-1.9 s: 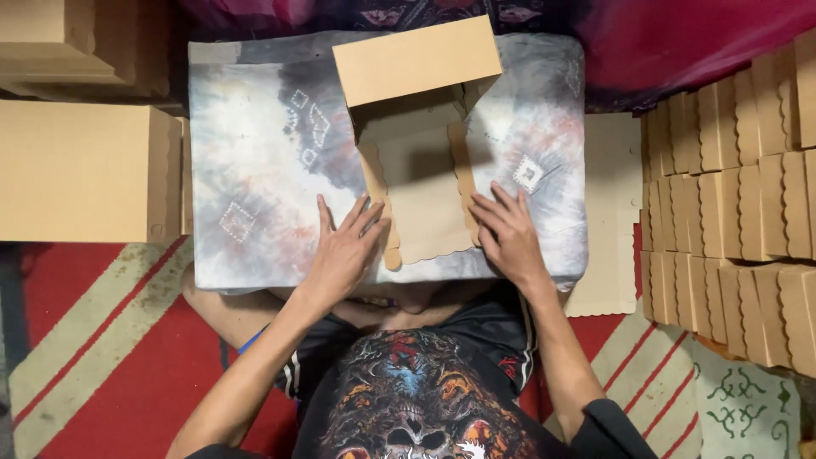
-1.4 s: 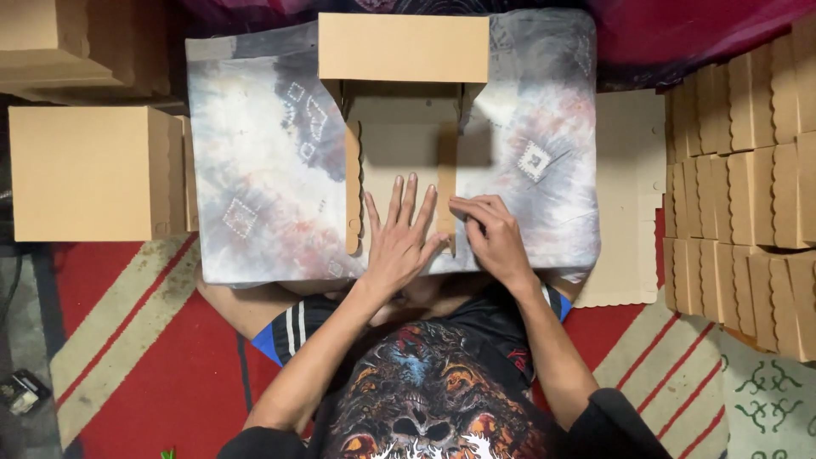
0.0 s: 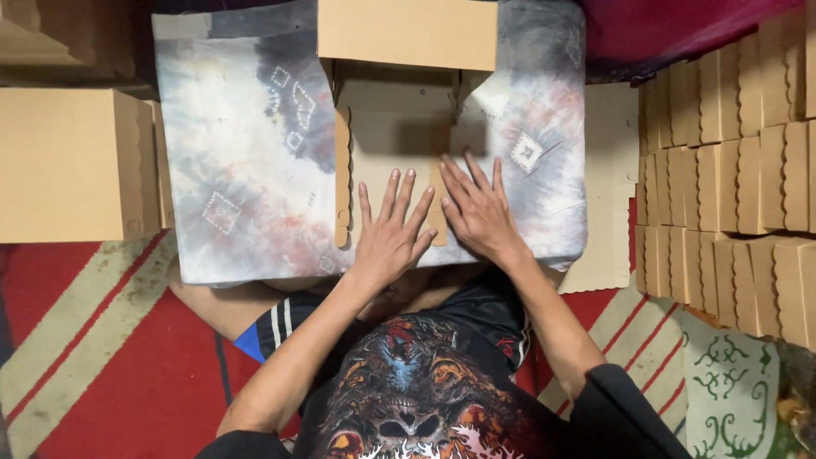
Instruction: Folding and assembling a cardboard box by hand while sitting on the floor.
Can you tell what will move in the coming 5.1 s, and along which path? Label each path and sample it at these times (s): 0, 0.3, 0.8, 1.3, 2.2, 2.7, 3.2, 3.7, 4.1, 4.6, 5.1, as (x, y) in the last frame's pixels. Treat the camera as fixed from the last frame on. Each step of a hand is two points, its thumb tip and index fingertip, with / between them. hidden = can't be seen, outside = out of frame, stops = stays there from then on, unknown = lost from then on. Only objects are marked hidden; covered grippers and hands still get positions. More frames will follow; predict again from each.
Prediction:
left hand: (436, 230)/(434, 190) (435, 232)/(432, 189) (432, 232)/(426, 191) (432, 232)/(426, 191) (431, 228)/(427, 189) (432, 231)/(427, 191) (435, 233)/(431, 192) (420, 239)/(426, 209) (376, 231)/(367, 209) (415, 243)/(402, 219) (408, 238)/(400, 207)
right hand: (443, 198)/(441, 166) (453, 195)/(445, 160) (433, 217)/(437, 176) (439, 232)/(438, 196) (433, 252)/(432, 216) (432, 208)/(436, 173) (442, 261)/(439, 226) (436, 230)/(429, 203) (449, 220)/(432, 188) (416, 235)/(411, 199) (421, 234)/(409, 205)

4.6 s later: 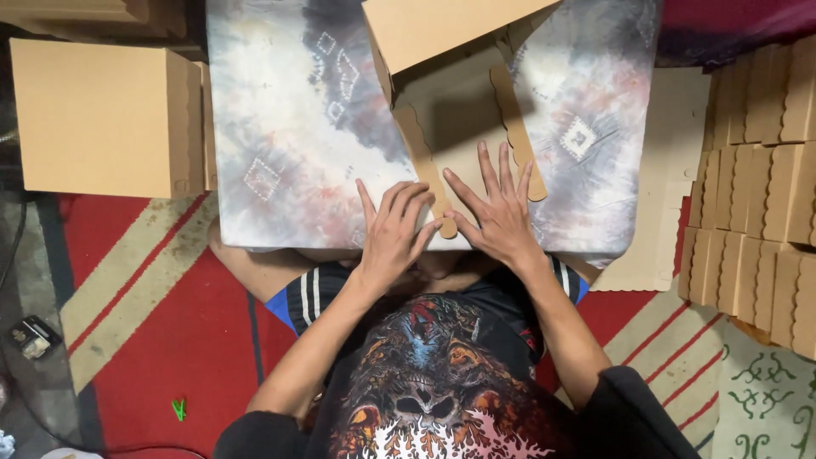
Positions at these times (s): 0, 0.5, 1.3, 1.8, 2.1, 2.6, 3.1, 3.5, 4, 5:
left hand: (443, 220)/(432, 194) (436, 214)/(431, 182) (446, 298)/(453, 250) (398, 170)/(403, 129) (425, 230)/(431, 182) (421, 245)/(434, 201) (421, 216)/(424, 172) (431, 278)/(441, 232) (400, 172)/(398, 130) (412, 177)/(399, 124)
right hand: (445, 212)/(442, 174) (450, 212)/(440, 181) (450, 215)/(435, 188) (448, 214)/(435, 186) (447, 214)/(435, 187) (448, 212)/(435, 185) (446, 212)/(432, 185) stops

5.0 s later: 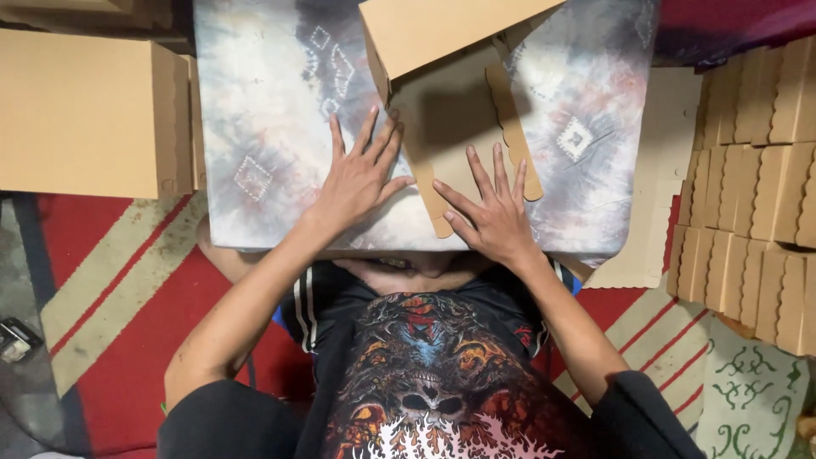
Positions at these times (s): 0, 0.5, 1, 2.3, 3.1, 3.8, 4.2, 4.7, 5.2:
brown cardboard box with scalloped lid flaps: (449, 87) (448, 88) (450, 85) (463, 101) (461, 89) stops
left hand: (416, 180)/(404, 126) (452, 280)/(450, 234) (417, 207)/(412, 192) (384, 203)/(377, 183) (450, 248)/(444, 199) (425, 230)/(412, 186) (413, 219)/(414, 185) (483, 242)/(471, 199) (414, 227)/(400, 186)
right hand: (445, 213)/(432, 185) (447, 215)/(438, 184) (512, 169)/(514, 156) (493, 209)/(494, 198) (476, 234)/(494, 195) (477, 234)/(497, 193) (433, 238)/(442, 201) (489, 240)/(501, 202) (469, 235)/(490, 201)

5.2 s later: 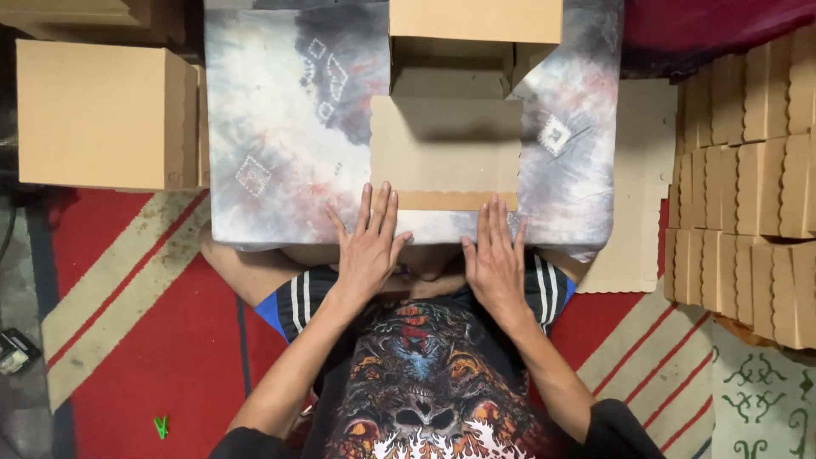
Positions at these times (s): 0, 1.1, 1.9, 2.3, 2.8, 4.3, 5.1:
left hand: (410, 232)/(397, 193) (444, 246)/(438, 206) (407, 241)/(397, 205) (489, 251)/(470, 205) (422, 238)/(402, 195) (388, 236)/(387, 201) (457, 238)/(465, 201)
right hand: (464, 239)/(483, 205) (481, 237)/(499, 200) (435, 244)/(448, 206) (469, 240)/(486, 201) (453, 237)/(480, 198) (441, 235)/(448, 199) (469, 238)/(488, 201)

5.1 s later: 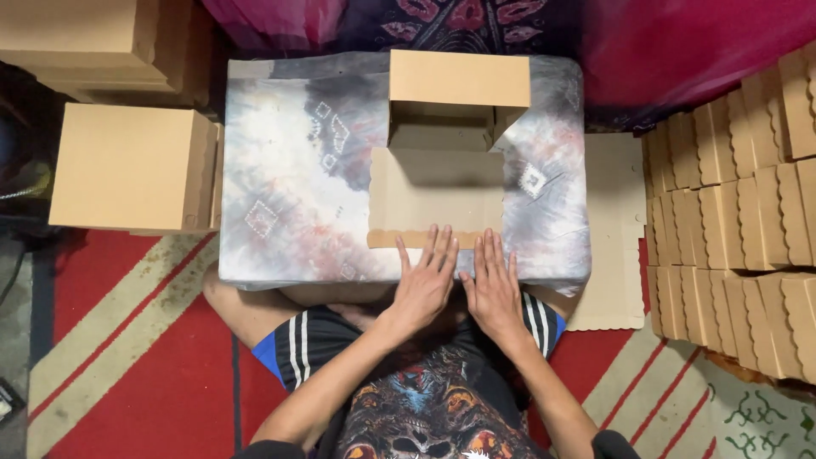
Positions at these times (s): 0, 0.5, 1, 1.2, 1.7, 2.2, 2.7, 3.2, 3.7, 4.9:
left hand: (451, 274)/(457, 238) (385, 280)/(378, 248) (384, 279)/(377, 247) (401, 280)/(387, 246) (422, 280)/(419, 246) (381, 272)/(379, 241) (415, 273)/(399, 238) (401, 272)/(394, 235) (387, 265)/(384, 233) (387, 265)/(383, 234)
right hand: (462, 273)/(478, 238) (449, 277)/(472, 240) (424, 282)/(435, 245) (454, 279)/(471, 243) (461, 277)/(471, 242) (392, 271)/(393, 237) (458, 268)/(474, 233) (461, 268)/(477, 232) (404, 272)/(408, 237) (404, 276)/(410, 241)

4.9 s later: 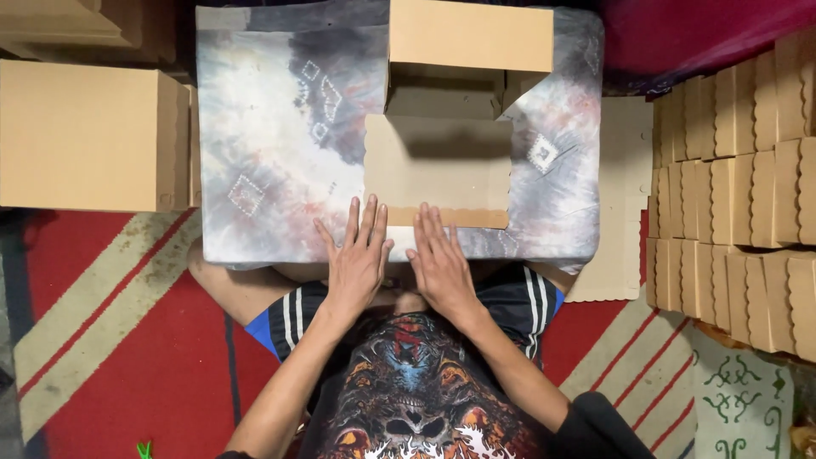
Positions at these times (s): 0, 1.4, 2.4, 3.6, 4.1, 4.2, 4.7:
left hand: (391, 239)/(386, 205) (394, 239)/(386, 204) (464, 254)/(468, 220) (447, 251)/(434, 214) (400, 246)/(392, 209) (397, 244)/(390, 210) (390, 244)/(391, 210)
right hand: (408, 250)/(415, 213) (413, 250)/(430, 210) (476, 248)/(493, 212) (461, 256)/(480, 219) (462, 257)/(481, 220) (452, 254)/(471, 219) (445, 254)/(462, 215)

